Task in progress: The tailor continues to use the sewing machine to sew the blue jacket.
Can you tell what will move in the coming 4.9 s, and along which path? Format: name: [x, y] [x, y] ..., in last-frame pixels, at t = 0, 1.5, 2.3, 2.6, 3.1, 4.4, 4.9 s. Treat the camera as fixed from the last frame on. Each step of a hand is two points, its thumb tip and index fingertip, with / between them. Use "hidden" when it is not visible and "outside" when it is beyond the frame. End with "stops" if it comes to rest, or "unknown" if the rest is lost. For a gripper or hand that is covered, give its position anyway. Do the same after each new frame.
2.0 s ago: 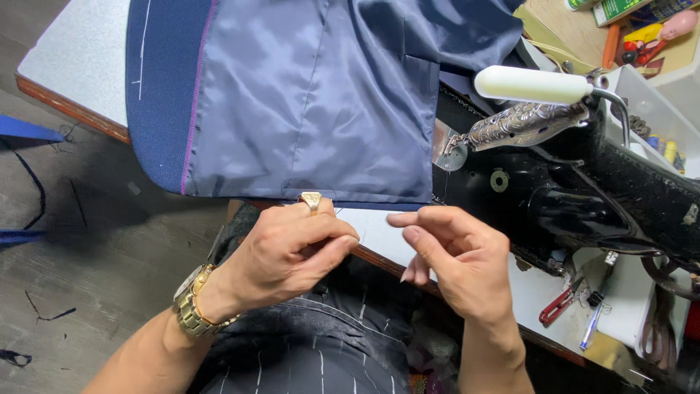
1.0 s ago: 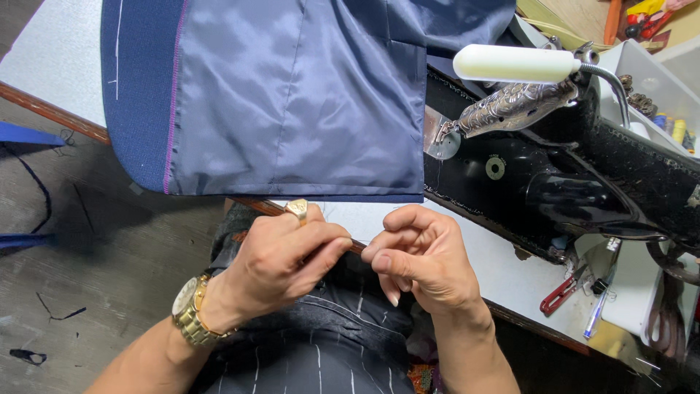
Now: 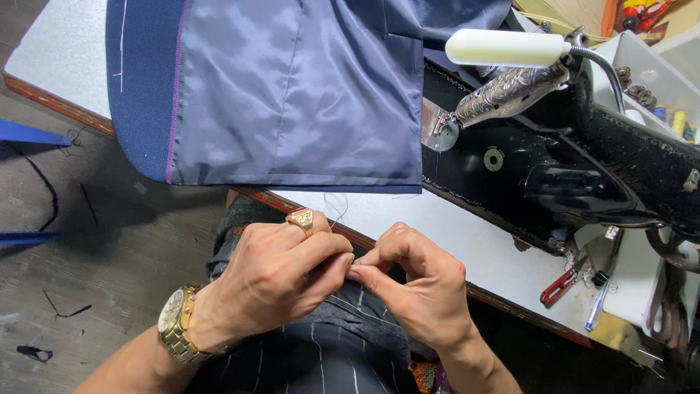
hand sewing needle with dark thread: [348, 250] [329, 246] [312, 221] [24, 165] hidden [358, 61] [375, 118]
left hand: [349, 257]/[343, 259] [326, 248]/[324, 261] [306, 222]/[308, 222] [41, 188]/[41, 151] unknown
right hand: [351, 274]/[373, 277] [334, 259]/[347, 243] [360, 273]/[370, 260] [435, 251]/[431, 259] [419, 231]/[422, 234] [473, 194]/[478, 188] [425, 185]/[432, 174]

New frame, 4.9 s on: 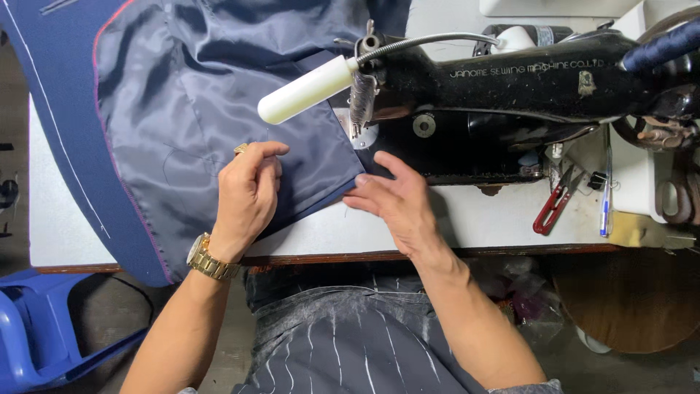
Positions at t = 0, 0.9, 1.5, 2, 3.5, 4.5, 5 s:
hand sewing needle with dark thread: [284, 155] [334, 157] [325, 157] hidden [334, 155] [338, 153] [343, 152]
left hand: [269, 162]/[289, 158] [331, 162]/[324, 166] [320, 161]/[317, 168] [294, 181]/[319, 138] [326, 168]/[332, 168] [332, 164]/[336, 167] [338, 160]/[341, 163]
right hand: [361, 183]/[377, 159] [363, 171]/[376, 148] [349, 170]/[369, 142] [343, 150]/[357, 140] [350, 149]/[366, 143] [354, 145]/[366, 140] [359, 147]/[365, 144]

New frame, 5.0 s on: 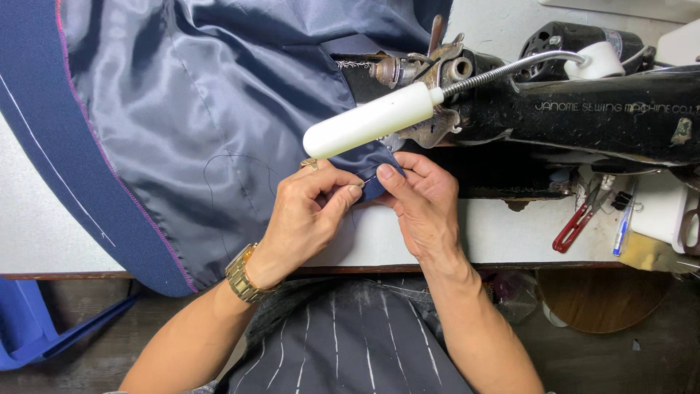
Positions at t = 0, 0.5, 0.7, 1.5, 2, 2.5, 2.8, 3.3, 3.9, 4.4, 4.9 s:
blue jacket with satin lining: [199, 116] [199, 117] [199, 116] [179, 115] [176, 112] [184, 125] [185, 129] [185, 131] [197, 119] [202, 123] [200, 127]
hand sewing needle with dark thread: [367, 181] [369, 181] [367, 183] [287, 223] [305, 216] [325, 209] [333, 202] [334, 204] [127, 228] [39, 244] hidden
left hand: [360, 189]/[364, 193] [360, 193]/[365, 194] [360, 193]/[364, 195] [299, 214]/[299, 224] [285, 231]/[280, 239] [312, 219]/[322, 221] [307, 217]/[324, 221] [318, 216]/[329, 217] [143, 233]/[155, 228] [11, 253]/[21, 284] outside/[18, 256]
right hand: [382, 170]/[386, 161] [383, 169]/[385, 163] [381, 172]/[385, 165] [289, 254]/[284, 252] [263, 237]/[269, 213] [351, 215]/[363, 183] [364, 207]/[374, 178] [360, 206]/[372, 184] [384, 190]/[395, 170] [393, 186]/[402, 171] [387, 196]/[394, 174]

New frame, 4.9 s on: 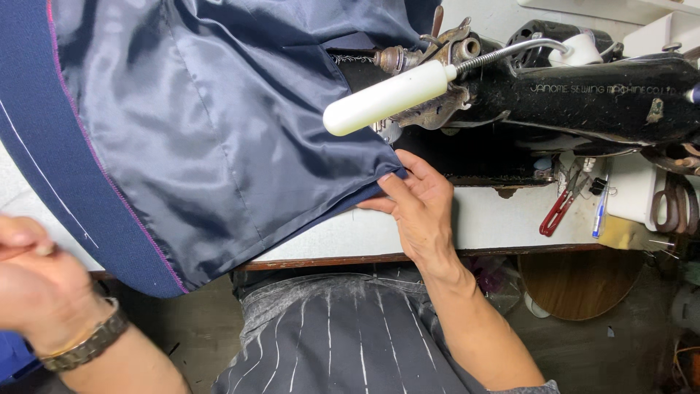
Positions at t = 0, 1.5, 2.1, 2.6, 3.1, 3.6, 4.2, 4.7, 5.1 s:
left hand: outside [342, 196]/[345, 199] [341, 196]/[344, 205] [341, 195]/[344, 205] [342, 194]/[347, 203] [343, 196]/[348, 205] [344, 193]/[351, 202] [344, 187]/[348, 199] [335, 200]/[338, 208]
right hand: [386, 182]/[391, 161] [371, 174]/[373, 158] [371, 182]/[379, 161] [370, 182]/[379, 161] [370, 182]/[378, 161] [372, 183]/[380, 161] [369, 183]/[378, 161] [365, 187]/[373, 165] [373, 189]/[382, 168]

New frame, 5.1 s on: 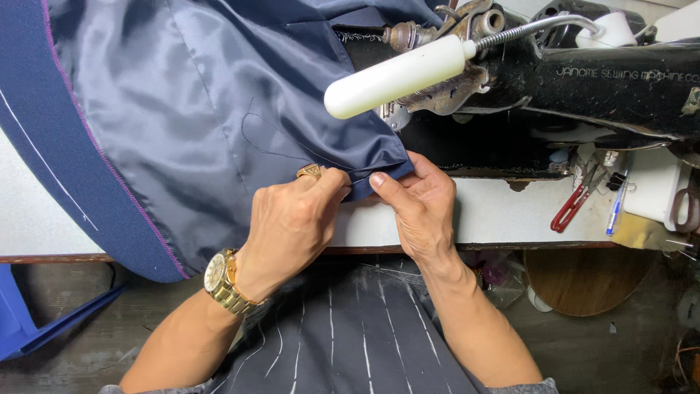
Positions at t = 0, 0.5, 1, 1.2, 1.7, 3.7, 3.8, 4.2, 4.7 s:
blue jacket with satin lining: [202, 107] [198, 108] [165, 106] [162, 106] [190, 113] [201, 115] stops
hand sewing needle with dark thread: [353, 183] [333, 181] [336, 183] [337, 184] [340, 186] hidden hidden [335, 193] [344, 180]
left hand: [337, 193]/[340, 201] [327, 186]/[333, 187] [254, 193]/[258, 172] [252, 198]/[253, 182] [328, 194]/[335, 200] unknown
right hand: [378, 182]/[387, 159] [345, 232]/[356, 198] [231, 273]/[232, 257] [245, 264]/[257, 247] [368, 178]/[378, 154] [401, 169]/[399, 145] [374, 177]/[383, 139] [349, 164]/[364, 147] [378, 155]/[361, 158]

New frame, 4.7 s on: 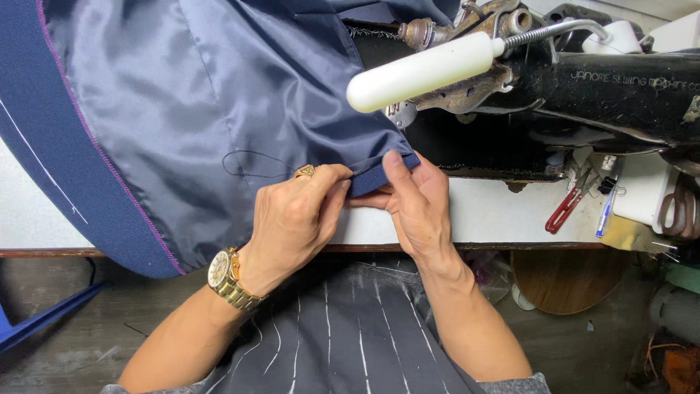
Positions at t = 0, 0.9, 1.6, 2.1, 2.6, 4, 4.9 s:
blue jacket with satin lining: [206, 105] [209, 106] [210, 106] [213, 105] [213, 104] [187, 107] [211, 109]
left hand: [343, 186]/[352, 184] [340, 190]/[343, 195] [341, 189]/[345, 196] [345, 190]/[354, 196] [347, 187]/[355, 197] [261, 170]/[268, 166] [347, 197]/[357, 190]
right hand: [389, 151]/[369, 154] [373, 172]/[383, 157] [374, 174]/[383, 157] [374, 172]/[382, 160] [369, 173]/[377, 160] [328, 183]/[299, 152] [375, 166]/[382, 153]

